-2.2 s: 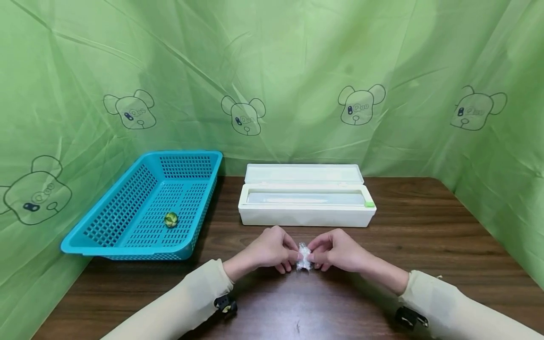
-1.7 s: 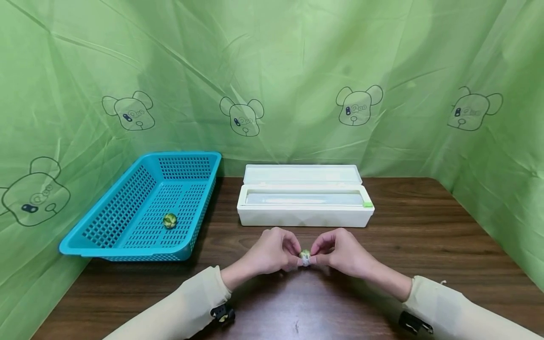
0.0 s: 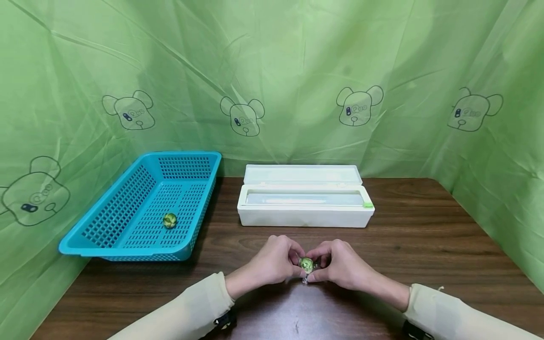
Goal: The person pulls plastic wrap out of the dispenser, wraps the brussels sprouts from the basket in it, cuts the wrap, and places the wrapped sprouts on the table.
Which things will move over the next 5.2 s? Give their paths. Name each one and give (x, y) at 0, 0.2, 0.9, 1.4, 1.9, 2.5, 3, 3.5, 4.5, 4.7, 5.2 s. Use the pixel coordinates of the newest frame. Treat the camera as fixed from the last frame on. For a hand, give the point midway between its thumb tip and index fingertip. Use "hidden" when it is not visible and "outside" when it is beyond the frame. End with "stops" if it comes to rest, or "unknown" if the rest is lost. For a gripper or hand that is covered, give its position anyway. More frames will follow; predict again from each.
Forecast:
plastic-wrapped brussels sprout: (307, 265) (308, 265) (344, 254) (379, 244) (401, 235) stops
left hand: (305, 271) (304, 268) (299, 259) (297, 256) (296, 257) (296, 257) (297, 257) (290, 257) (259, 206) (259, 207) (258, 202)
right hand: (304, 272) (305, 272) (344, 256) (381, 246) (404, 236) (405, 236) (406, 234) (378, 257) (359, 212) (357, 210) (357, 207)

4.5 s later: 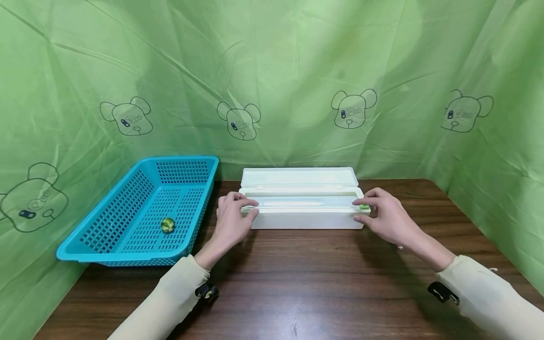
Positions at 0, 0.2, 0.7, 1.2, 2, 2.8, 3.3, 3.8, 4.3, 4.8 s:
clear plastic wrap sheet: (303, 202) (303, 202) (302, 202) (303, 199) (301, 196) (302, 191) (302, 189) (303, 186) (303, 182) (303, 178)
left hand: (256, 209) (256, 209) (255, 204) (256, 197) (254, 192) (253, 185) (251, 179) (249, 171) (247, 164) (245, 158)
right hand: (355, 213) (353, 211) (353, 208) (352, 203) (346, 195) (349, 186) (351, 180) (355, 173) (357, 166) (359, 158)

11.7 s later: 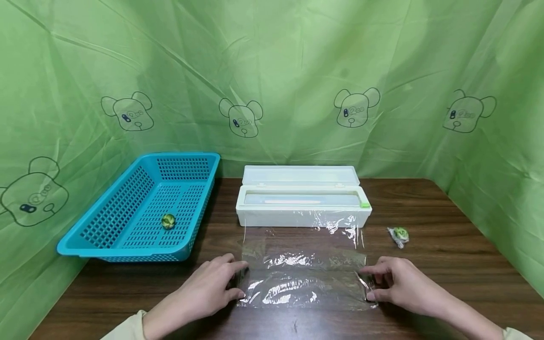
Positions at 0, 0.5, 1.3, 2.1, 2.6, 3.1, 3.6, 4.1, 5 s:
bare green brussels sprout: (168, 221) (168, 221) (168, 221) (168, 221) (168, 221) (168, 221) (168, 221) (170, 218) (178, 210)
left hand: (243, 282) (241, 284) (239, 278) (228, 236) (180, 192) (174, 191) (165, 215) (167, 218) (174, 213)

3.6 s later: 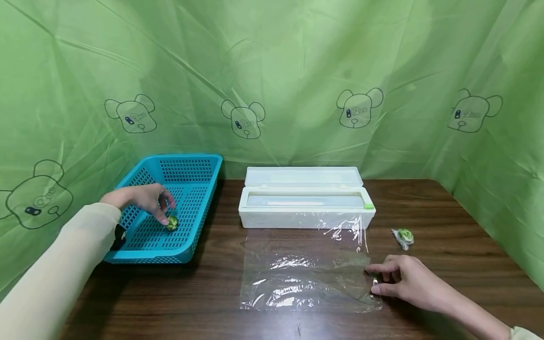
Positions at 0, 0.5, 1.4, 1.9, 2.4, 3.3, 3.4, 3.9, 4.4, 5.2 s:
bare green brussels sprout: (172, 223) (173, 220) (181, 212) (182, 212) (183, 203) (178, 184) (178, 183) (195, 195) (220, 213) (263, 244)
left hand: (167, 216) (170, 220) (177, 214) (179, 213) (180, 205) (174, 186) (174, 184) (191, 195) (219, 214) (261, 244)

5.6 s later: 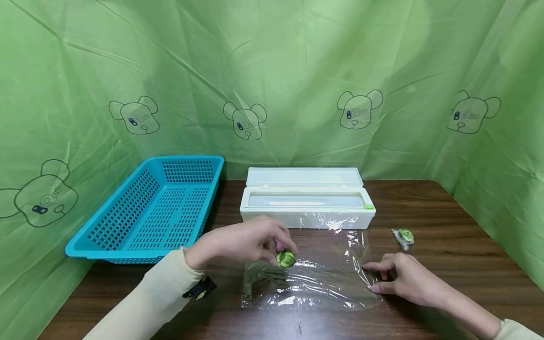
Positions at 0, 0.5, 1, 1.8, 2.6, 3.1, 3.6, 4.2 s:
bare green brussels sprout: (286, 259) (303, 276) (311, 288) stops
left hand: (285, 263) (302, 279) (309, 292) (309, 294) (307, 290) (253, 316) (242, 307) (244, 301)

